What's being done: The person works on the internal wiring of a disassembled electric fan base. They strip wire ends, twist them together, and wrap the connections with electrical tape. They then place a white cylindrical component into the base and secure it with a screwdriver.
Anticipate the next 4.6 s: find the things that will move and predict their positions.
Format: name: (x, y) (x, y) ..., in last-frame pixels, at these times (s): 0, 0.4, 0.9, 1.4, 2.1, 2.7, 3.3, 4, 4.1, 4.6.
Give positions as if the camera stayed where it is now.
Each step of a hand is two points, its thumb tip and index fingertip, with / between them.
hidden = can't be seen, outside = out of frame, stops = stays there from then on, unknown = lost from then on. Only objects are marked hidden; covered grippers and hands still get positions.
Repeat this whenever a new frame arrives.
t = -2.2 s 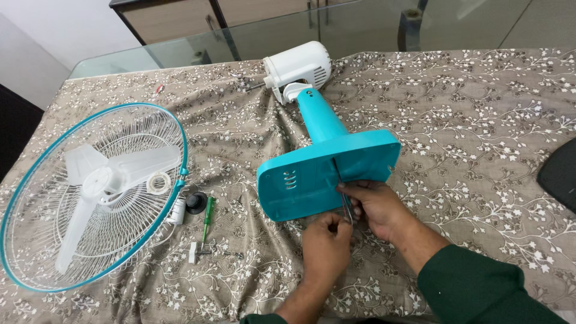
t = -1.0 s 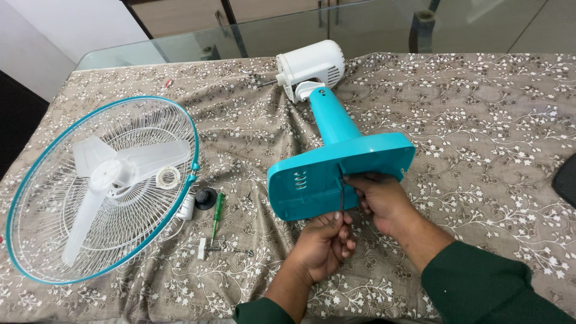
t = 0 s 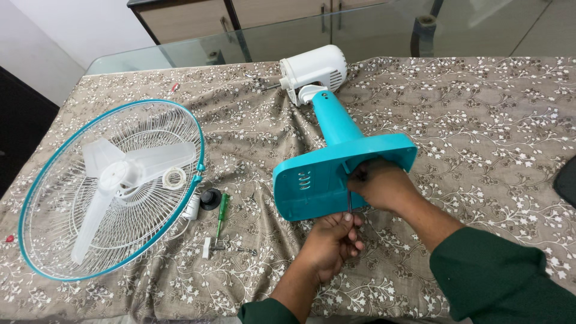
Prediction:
bundle of thin fan wires: (350, 201) (353, 197) (360, 199) (364, 203) (367, 199) (368, 198) stops
left hand: (349, 214)/(357, 222) (351, 214)/(360, 224) (365, 220)/(375, 224) (382, 247)/(388, 249) (363, 214)/(365, 221) (372, 231)/(371, 225) (374, 239)/(355, 222) (367, 217)/(362, 215) (371, 208)/(366, 211) (370, 206)/(371, 216)
right hand: (348, 184)/(356, 181) (361, 211)/(366, 209) (385, 204)/(373, 206) (370, 214)/(366, 220) (377, 226)/(375, 228) (377, 228)/(374, 228) (376, 231)/(376, 236) (375, 224)/(376, 230) (375, 225)/(373, 230) (377, 217)/(374, 225)

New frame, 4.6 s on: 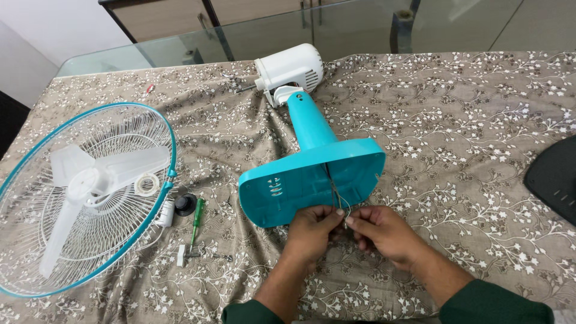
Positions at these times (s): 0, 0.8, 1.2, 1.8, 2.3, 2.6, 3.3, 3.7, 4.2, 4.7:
bundle of thin fan wires: (339, 198) (341, 200) (331, 201) (327, 199) (332, 199) (328, 196) (328, 193) (329, 195) (329, 196) (335, 195)
left hand: (342, 211)/(343, 221) (338, 210)/(344, 213) (324, 206)/(333, 212) (341, 232)/(335, 226) (345, 237)/(335, 220) (344, 240)/(334, 220) (322, 200)/(322, 204) (332, 210)/(335, 215) stops
right hand: (350, 221)/(347, 229) (345, 232)/(344, 235) (345, 231)/(345, 235) (345, 227)/(345, 232) (340, 206)/(337, 208) (331, 193)/(331, 198) (332, 192)/(331, 197) (334, 189)/(331, 194) (339, 207)/(337, 209) (352, 225)/(350, 230)

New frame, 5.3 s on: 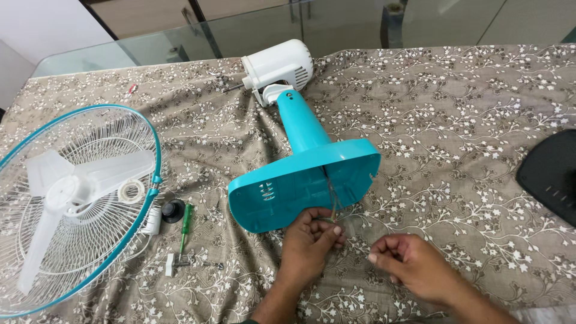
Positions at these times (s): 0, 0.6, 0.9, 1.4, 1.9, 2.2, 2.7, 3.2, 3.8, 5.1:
white cylindrical capacitor with leads: (152, 221) (152, 221) (152, 221) (152, 221) (152, 221) (149, 226) (170, 257) (292, 243) (313, 239) (324, 320)
left hand: (338, 229)/(332, 216) (339, 237)/(334, 229) (336, 247)/(333, 237) (259, 261)/(256, 250) (146, 265)/(145, 248) (141, 261)/(139, 249) (140, 287)/(131, 280) (278, 283)/(274, 259) (327, 267)/(323, 250) (331, 273)/(332, 277)
right hand: (371, 259)/(372, 263) (341, 217)/(337, 227) (345, 222)/(342, 232) (337, 270)/(344, 282) (298, 294)/(300, 285) (302, 288)/(302, 279) (303, 291)/(299, 277) (322, 305)/(307, 276) (361, 273)/(350, 249) (356, 271)/(351, 255)

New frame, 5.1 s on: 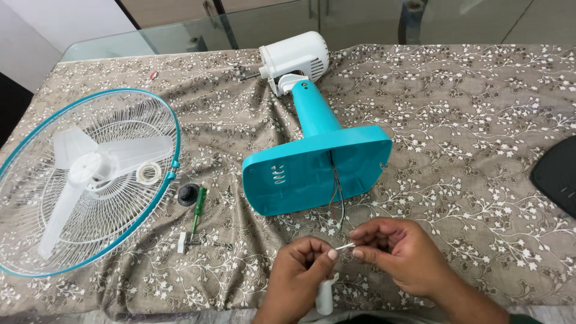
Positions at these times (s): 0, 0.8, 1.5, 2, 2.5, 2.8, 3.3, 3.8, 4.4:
white cylindrical capacitor with leads: (324, 298) (332, 286) hidden hidden (307, 249) (281, 232) hidden hidden (276, 287)
left hand: (334, 253)/(335, 257) (338, 253)/(342, 254) (338, 252)/(338, 260) (336, 227)/(333, 236) (349, 208)/(346, 213) (283, 190)/(284, 197) (251, 197)/(238, 182) (255, 190)/(240, 175) (285, 237)/(292, 240)
right hand: (358, 254)/(354, 238) (358, 253)/(357, 240) (378, 240)/(371, 226) (377, 211)/(373, 210) (360, 209)/(361, 200) (396, 173)/(399, 165) (375, 166)/(378, 158) (375, 160)/(375, 149) (388, 228)/(386, 214)

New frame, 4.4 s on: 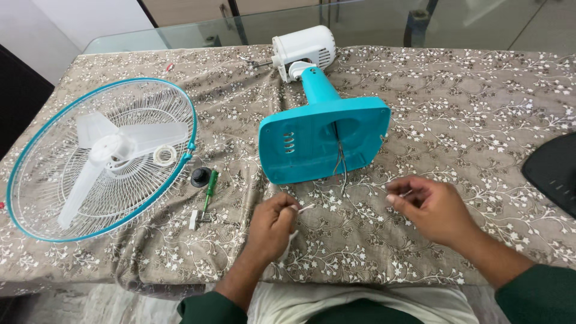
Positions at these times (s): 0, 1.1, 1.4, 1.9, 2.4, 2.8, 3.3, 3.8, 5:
white cylindrical capacitor with leads: (284, 250) hidden hidden hidden hidden hidden hidden hidden (343, 235)
left hand: (293, 206)/(299, 210) (343, 191)/(339, 196) (348, 197)/(345, 200) (347, 207)/(344, 211) (354, 211)/(350, 218) (353, 212)/(350, 217) (352, 208)/(352, 217) (356, 214)/(353, 221) (358, 222)/(359, 223)
right hand: (390, 201)/(388, 190) (357, 204)/(360, 185) (359, 197)/(362, 202) (395, 178)/(390, 220) (366, 213)/(361, 202) (373, 204)/(366, 214) (368, 219)/(368, 208) (373, 209)/(378, 207) (371, 221)/(372, 212)

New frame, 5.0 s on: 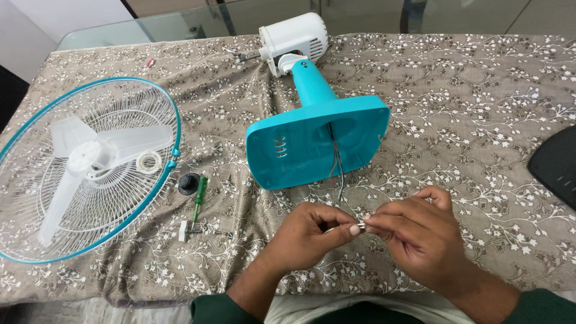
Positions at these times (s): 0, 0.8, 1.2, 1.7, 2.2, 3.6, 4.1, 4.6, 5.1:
left hand: (356, 232)/(357, 232) (355, 229)/(357, 232) (352, 226)/(355, 230) (354, 228)/(355, 232) (353, 231)/(353, 241) (349, 226)/(352, 234) (354, 232)/(354, 240) (344, 236)/(348, 243) (352, 244)/(349, 242)
right hand: (370, 232)/(370, 222) (368, 227)/(370, 218) (374, 221)/(371, 209) (369, 223)/(361, 220) (368, 225)/(363, 220) (377, 233)/(366, 221) (367, 237)/(367, 228) (367, 242)/(361, 217) (364, 248)/(361, 236)

